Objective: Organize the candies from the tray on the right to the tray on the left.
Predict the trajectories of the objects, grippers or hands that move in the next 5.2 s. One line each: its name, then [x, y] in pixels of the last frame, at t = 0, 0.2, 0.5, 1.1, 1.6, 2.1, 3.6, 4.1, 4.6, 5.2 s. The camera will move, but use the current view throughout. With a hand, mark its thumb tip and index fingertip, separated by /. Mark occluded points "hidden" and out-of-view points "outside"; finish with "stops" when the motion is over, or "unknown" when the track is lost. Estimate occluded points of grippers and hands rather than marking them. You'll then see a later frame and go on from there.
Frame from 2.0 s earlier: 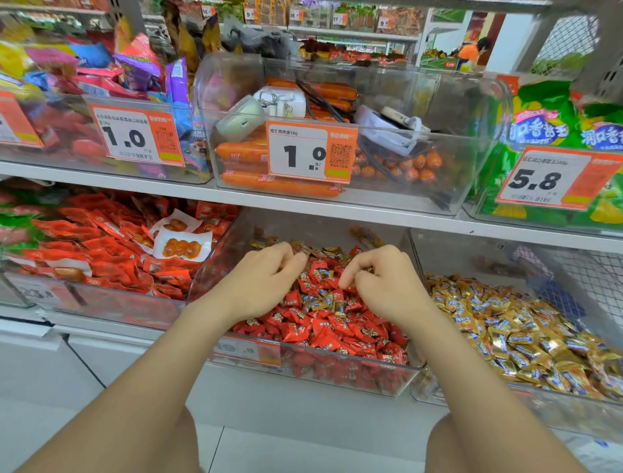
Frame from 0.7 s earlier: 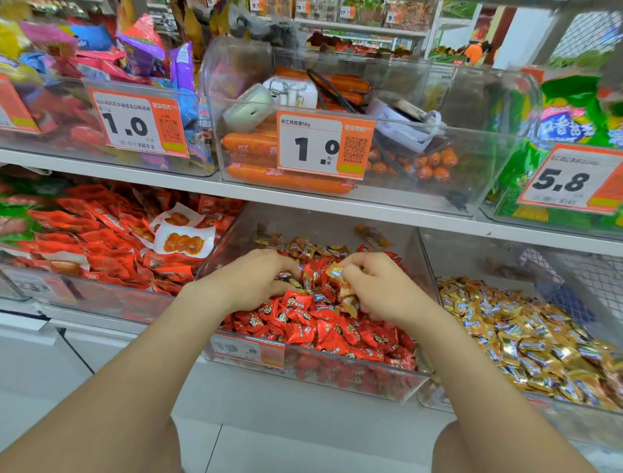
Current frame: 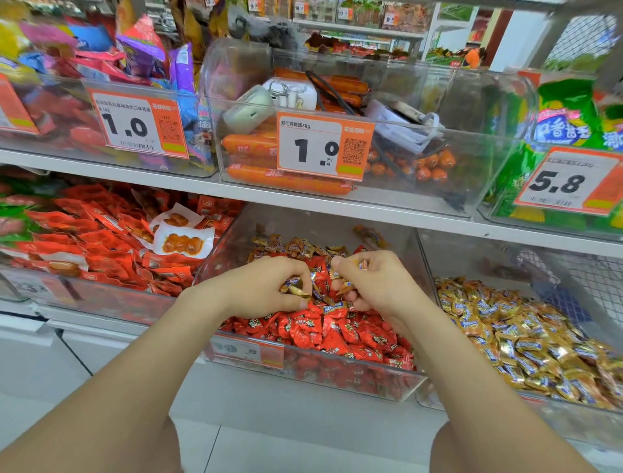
handful of gold-wrapped candies: [294, 288] [296, 294] [288, 268] [309, 288] [297, 252] [456, 323] hidden hidden hidden hidden
handful of gold-wrapped candies: [346, 282] [350, 282] [361, 273] [335, 287] [364, 256] [500, 336] hidden hidden hidden hidden
scoop of mixed red and gold candies: hidden hidden hidden hidden hidden hidden [307, 265] [296, 254] [302, 250] [305, 303]
left hand: [308, 304]/[310, 296] [308, 312]/[318, 304] [310, 272]/[299, 281] [317, 298]/[314, 284] [308, 252]/[306, 251] [486, 333]/[488, 327] [287, 248]/[271, 257] [280, 227]/[275, 242] [299, 208]/[307, 215] [305, 331]/[309, 287]
right hand: [336, 258]/[335, 270] [346, 258]/[333, 270] [346, 246]/[350, 277] [326, 313]/[330, 297] [348, 257]/[360, 272] [486, 346]/[489, 318] [290, 289]/[305, 242] [286, 289]/[305, 237] [293, 288]/[305, 261] [307, 350]/[299, 281]

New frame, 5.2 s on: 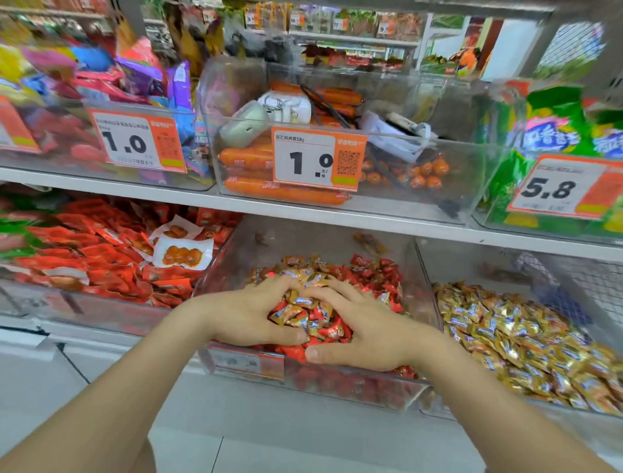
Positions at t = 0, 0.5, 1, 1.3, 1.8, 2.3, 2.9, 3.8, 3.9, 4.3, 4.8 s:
scoop of mixed red and gold candies: [304, 313] [307, 322] [318, 305] [318, 305] hidden hidden hidden hidden hidden hidden hidden
handful of gold-wrapped candies: hidden hidden hidden hidden [299, 296] [289, 281] [293, 274] hidden hidden hidden [273, 260]
handful of gold-wrapped candies: hidden hidden hidden hidden [360, 312] [343, 284] [363, 280] [359, 269] [358, 269] [354, 268] [349, 267]
left hand: [305, 341]/[308, 296] [304, 350]/[297, 303] [308, 337]/[305, 285] [310, 323]/[319, 285] [287, 294]/[310, 291] [277, 268]/[301, 284] [312, 279]/[287, 293] [271, 266]/[270, 273] [269, 271]/[275, 263] [290, 295]/[299, 279] [284, 257]/[267, 278]
right hand: [307, 360]/[298, 290] [311, 360]/[290, 293] [323, 326]/[318, 272] [363, 295]/[332, 273] [356, 325]/[344, 300] [352, 269]/[342, 289] [348, 273]/[361, 297] [353, 266]/[336, 272] [348, 267]/[330, 277] [302, 295]/[321, 303] [329, 254]/[351, 287]

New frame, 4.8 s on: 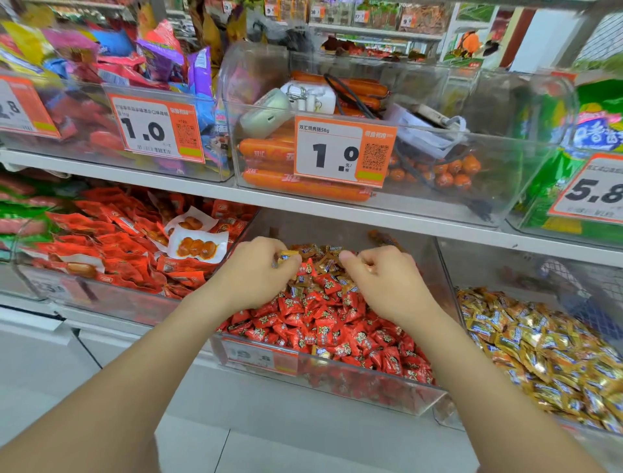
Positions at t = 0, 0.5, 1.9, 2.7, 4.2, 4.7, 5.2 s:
handful of gold-wrapped candies: [288, 257] [284, 259] [563, 341] hidden hidden hidden hidden
handful of gold-wrapped candies: [368, 267] [318, 262] [583, 339] hidden hidden hidden hidden
left hand: [300, 254]/[282, 274] [293, 260]/[289, 273] [596, 355]/[588, 350] [397, 287]/[415, 288] [329, 346]/[323, 332] [332, 351]/[325, 332] [301, 246]/[286, 259]
right hand: [347, 253]/[369, 288] [313, 267]/[303, 250] [582, 346]/[547, 324] [502, 318]/[478, 323] [364, 267]/[352, 274] [390, 274]/[364, 269] [355, 286]/[337, 272]

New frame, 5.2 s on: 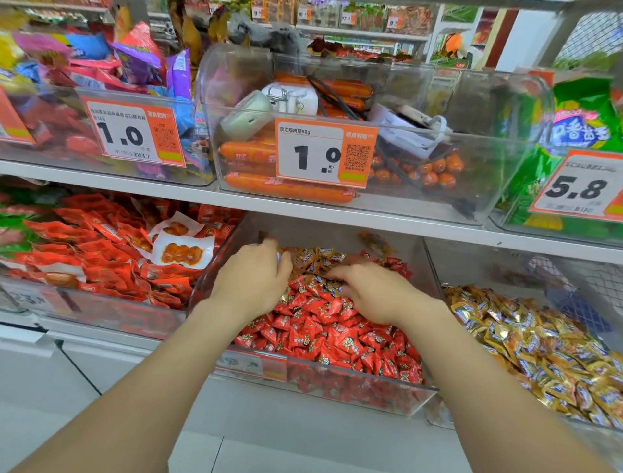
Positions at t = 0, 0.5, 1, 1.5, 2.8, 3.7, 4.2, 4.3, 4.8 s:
handful of gold-wrapped candies: hidden hidden hidden [284, 272] [305, 267] [307, 270] [335, 275] [351, 281] [540, 308]
handful of gold-wrapped candies: hidden hidden hidden [351, 286] [322, 259] [355, 284] [398, 293] [440, 289] [565, 327]
left hand: [288, 249]/[273, 263] [272, 280]/[290, 276] [298, 304]/[288, 299] [280, 271]/[279, 271] [303, 269]/[309, 251] [303, 266]/[290, 288] [332, 275]/[330, 290] [350, 279]/[347, 297] [538, 315]/[517, 316]
right hand: [344, 288]/[326, 274] [352, 263]/[351, 271] [359, 261]/[344, 268] [347, 287]/[339, 291] [323, 281]/[316, 264] [352, 268]/[349, 269] [395, 289]/[382, 279] [435, 293]/[418, 289] [558, 328]/[541, 306]

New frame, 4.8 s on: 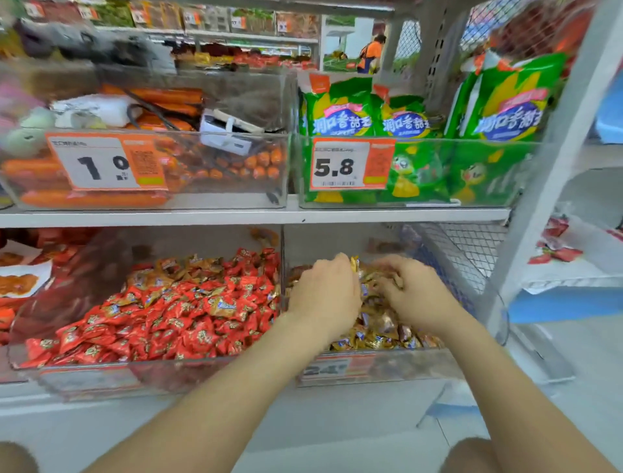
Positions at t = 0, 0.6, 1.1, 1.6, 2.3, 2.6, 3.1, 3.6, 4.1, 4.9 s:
handful of gold-wrapped candies: hidden hidden hidden hidden hidden hidden [178, 285] [192, 270] [204, 274] hidden
left hand: [353, 273]/[341, 278] [225, 279]/[229, 286] [123, 301]/[156, 271] [172, 299]/[174, 259] [168, 290]/[162, 285] [158, 305]/[157, 279] [120, 275]/[155, 281] [170, 302]/[164, 293] [165, 303]/[174, 287] [165, 275]/[160, 286]
right hand: [382, 281]/[372, 266] [270, 275]/[253, 269] [221, 293]/[207, 286] [217, 267]/[197, 272] [208, 262]/[193, 271] [167, 294]/[190, 291] [174, 284]/[201, 291] [191, 272]/[204, 278] [205, 265]/[209, 264] [182, 297]/[196, 291]

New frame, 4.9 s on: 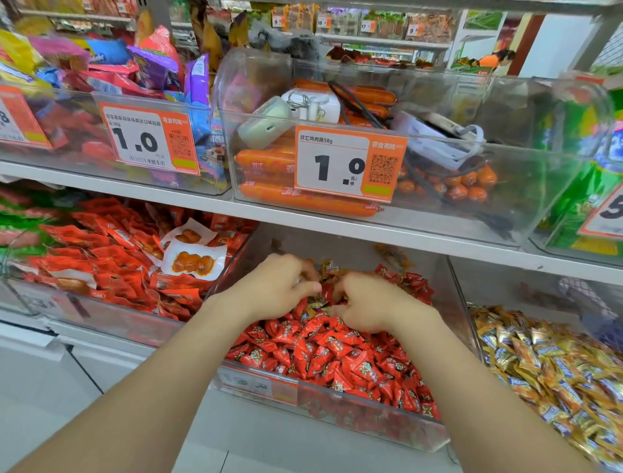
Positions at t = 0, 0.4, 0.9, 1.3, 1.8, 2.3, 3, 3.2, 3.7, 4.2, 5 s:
handful of gold-wrapped candies: hidden hidden hidden hidden hidden [363, 282] [336, 288] [341, 286] [356, 280] [379, 291] [416, 318]
handful of gold-wrapped candies: hidden hidden hidden hidden hidden hidden hidden hidden [319, 278] [323, 282] [331, 291]
left hand: [319, 284]/[310, 293] [306, 314]/[308, 315] [308, 276]/[310, 280] [319, 307]/[310, 293] [309, 306]/[307, 296] [297, 298]/[302, 306] [308, 279]/[301, 283] [309, 298]/[304, 298] [330, 284]/[307, 294] [320, 307]/[320, 305] [355, 289]/[350, 299]
right hand: [328, 310]/[338, 305] [335, 311]/[352, 317] [367, 276]/[355, 286] [349, 272]/[336, 261] [348, 291]/[348, 288] [358, 275]/[353, 271] [328, 302]/[341, 295] [337, 299]/[338, 300] [341, 283]/[357, 281] [360, 289]/[375, 289] [397, 305]/[386, 304]

